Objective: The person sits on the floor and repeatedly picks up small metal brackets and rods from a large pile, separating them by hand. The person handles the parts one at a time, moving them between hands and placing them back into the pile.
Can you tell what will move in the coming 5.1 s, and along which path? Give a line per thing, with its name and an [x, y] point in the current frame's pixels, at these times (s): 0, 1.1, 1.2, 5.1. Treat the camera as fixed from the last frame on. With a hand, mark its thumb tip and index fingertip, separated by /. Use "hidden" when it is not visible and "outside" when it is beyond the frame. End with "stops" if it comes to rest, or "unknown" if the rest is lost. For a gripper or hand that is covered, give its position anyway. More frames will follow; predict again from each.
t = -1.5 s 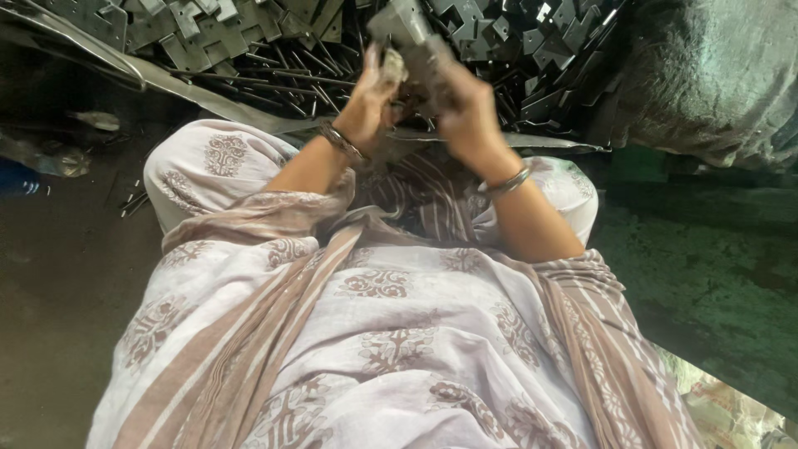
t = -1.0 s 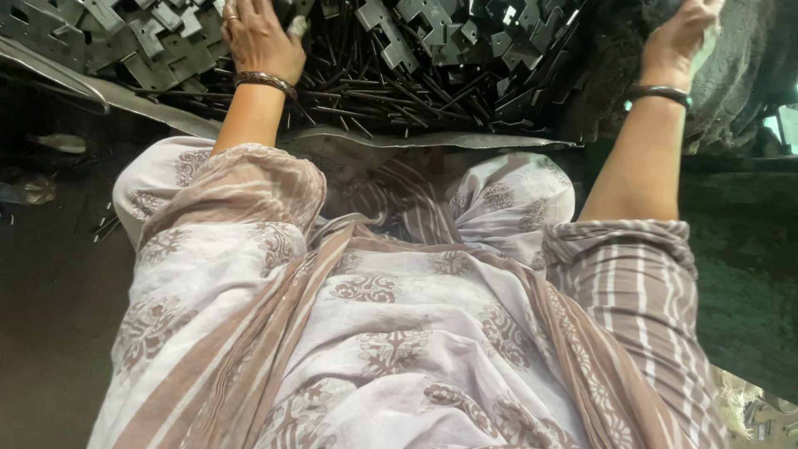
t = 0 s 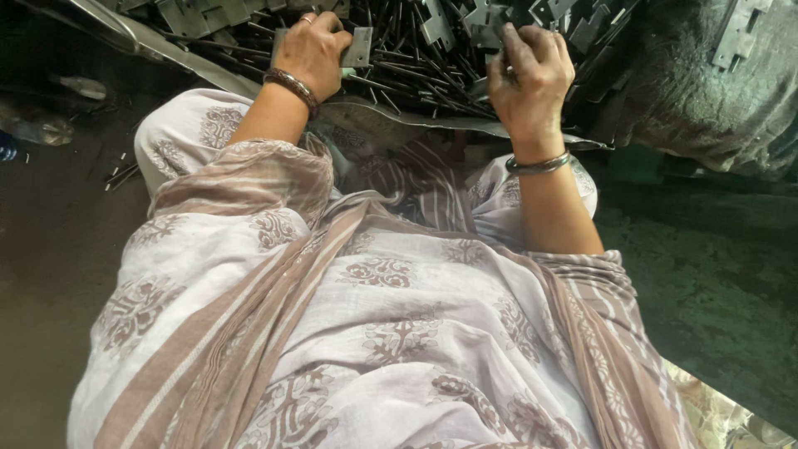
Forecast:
notched steel hinge plate: [349, 47] [300, 55] [358, 77] hidden
notched steel hinge plate: [509, 37] [528, 54] [477, 42] hidden
left hand: [334, 59]/[342, 44] [298, 28]/[306, 17] [349, 52]/[368, 33] [315, 49]/[293, 25]
right hand: [506, 56]/[515, 29] [528, 49]/[541, 23] [472, 72]/[493, 22] [503, 53]/[520, 38]

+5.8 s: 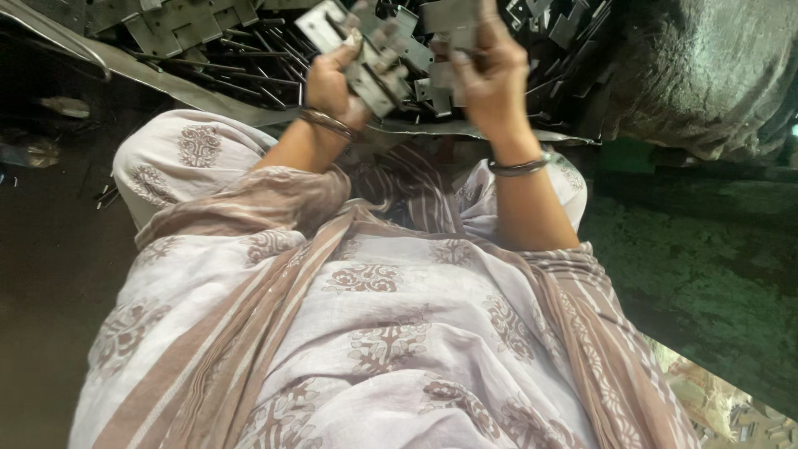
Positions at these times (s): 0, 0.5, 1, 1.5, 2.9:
notched steel hinge plate: [451, 27] [593, 30] [712, 33] [712, 33] hidden
notched steel hinge plate: hidden [390, 36] [401, 19] hidden [308, 31]
notched steel hinge plate: hidden hidden hidden [502, 33] [512, 57]
left hand: [348, 39]/[359, 17] [372, 32]/outside [397, 28]/[381, 13] unknown
right hand: [447, 57]/outside outside unknown

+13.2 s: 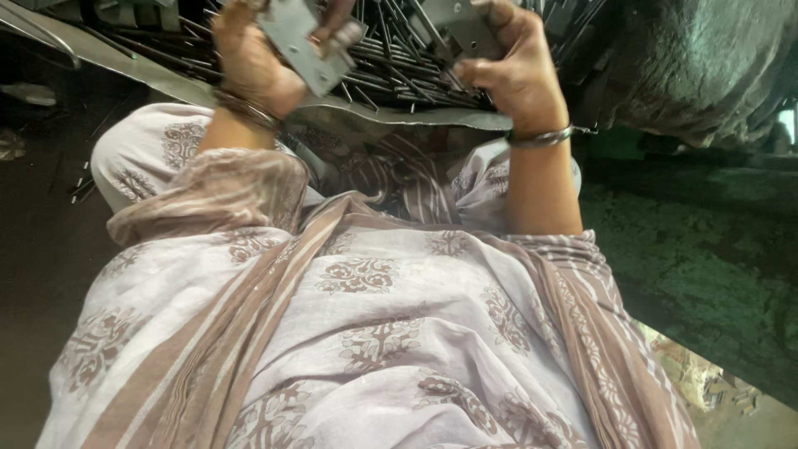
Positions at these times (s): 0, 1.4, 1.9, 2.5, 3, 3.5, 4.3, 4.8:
notched steel hinge plate: hidden hidden outside [444, 49] [455, 57] [449, 31] [385, 5] hidden
left hand: outside [260, 19]/[232, 6] [264, 49]/[244, 20] [285, 32]/[256, 4] outside outside [355, 36]/[347, 2] [268, 12]/outside

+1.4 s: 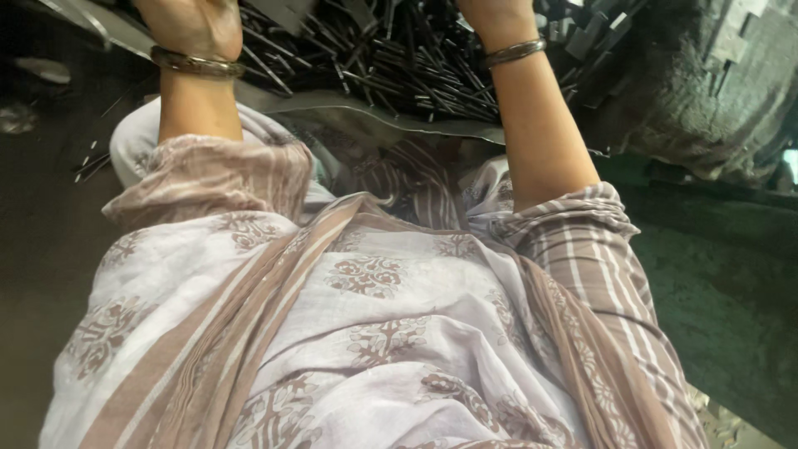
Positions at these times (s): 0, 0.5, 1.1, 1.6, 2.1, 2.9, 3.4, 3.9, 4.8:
notched steel hinge plate: hidden outside [462, 65] [472, 74] [468, 49] [411, 20] hidden hidden hidden
notched steel hinge plate: hidden hidden hidden hidden outside [386, 11] hidden hidden hidden
left hand: [287, 21]/[261, 6] [288, 50]/[271, 20] [311, 35]/[285, 6] outside outside [379, 46]/[374, 13] [296, 14]/outside outside [281, 12]/outside

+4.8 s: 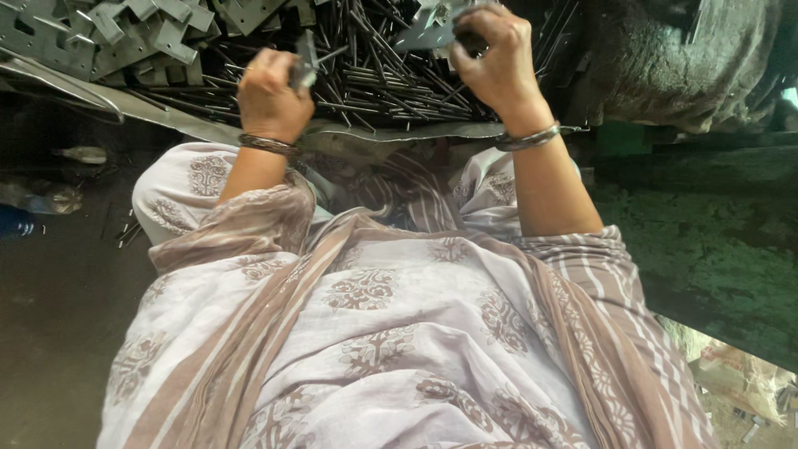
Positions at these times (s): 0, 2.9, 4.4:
notched steel hinge plate: hidden [259, 22] [252, 45]
left hand: [299, 84]/[295, 61] [248, 45]/[230, 30] [258, 21]/[261, 5]
right hand: [452, 53]/[457, 35] [541, 1]/outside outside/[517, 8]

